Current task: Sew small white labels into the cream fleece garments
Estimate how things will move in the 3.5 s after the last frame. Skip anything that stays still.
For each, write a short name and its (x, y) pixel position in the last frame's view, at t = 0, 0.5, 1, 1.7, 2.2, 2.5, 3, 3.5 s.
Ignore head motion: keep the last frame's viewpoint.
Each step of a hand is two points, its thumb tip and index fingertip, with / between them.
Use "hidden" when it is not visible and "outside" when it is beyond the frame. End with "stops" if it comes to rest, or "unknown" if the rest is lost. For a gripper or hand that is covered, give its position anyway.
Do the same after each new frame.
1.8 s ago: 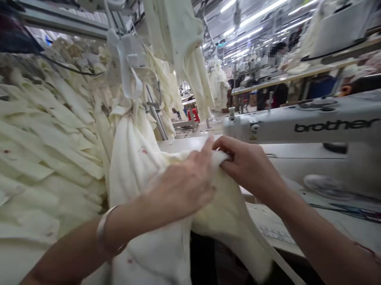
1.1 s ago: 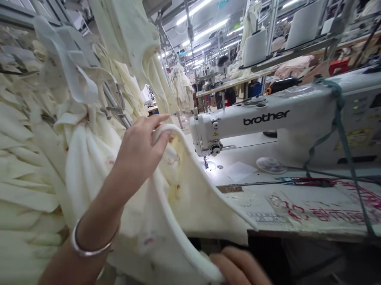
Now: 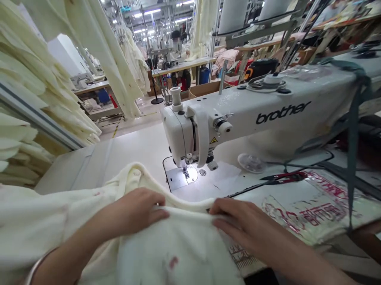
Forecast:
cream fleece garment with pink print: (131, 241) (123, 228) (136, 229) (135, 219) (137, 217) stops
left hand: (166, 212)/(159, 220) (192, 212)/(187, 204) (203, 208)/(199, 212) (189, 186)/(183, 192) unknown
right hand: (220, 222)/(216, 223) (208, 200)/(208, 200) (214, 207)/(218, 204) (199, 184)/(204, 185) unknown

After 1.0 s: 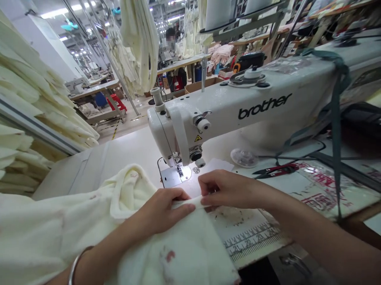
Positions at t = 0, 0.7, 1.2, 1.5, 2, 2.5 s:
cream fleece garment with pink print: (128, 230) (128, 220) (131, 218) stops
left hand: (194, 205)/(192, 210) (182, 184)/(176, 190) unknown
right hand: (205, 204)/(209, 201) (192, 182)/(197, 183) unknown

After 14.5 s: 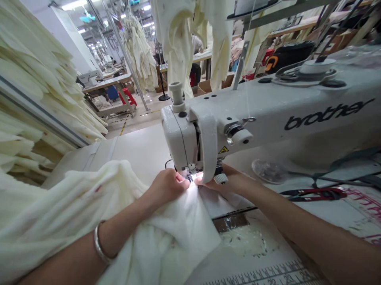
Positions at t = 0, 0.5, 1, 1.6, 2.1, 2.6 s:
cream fleece garment with pink print: hidden hidden (107, 221) (115, 215) (118, 208) (116, 211)

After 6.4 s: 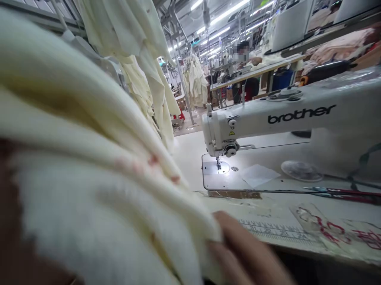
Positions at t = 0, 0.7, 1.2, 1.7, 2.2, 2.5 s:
cream fleece garment with pink print: hidden (171, 156) (186, 183) (182, 176) (176, 170) (175, 171)

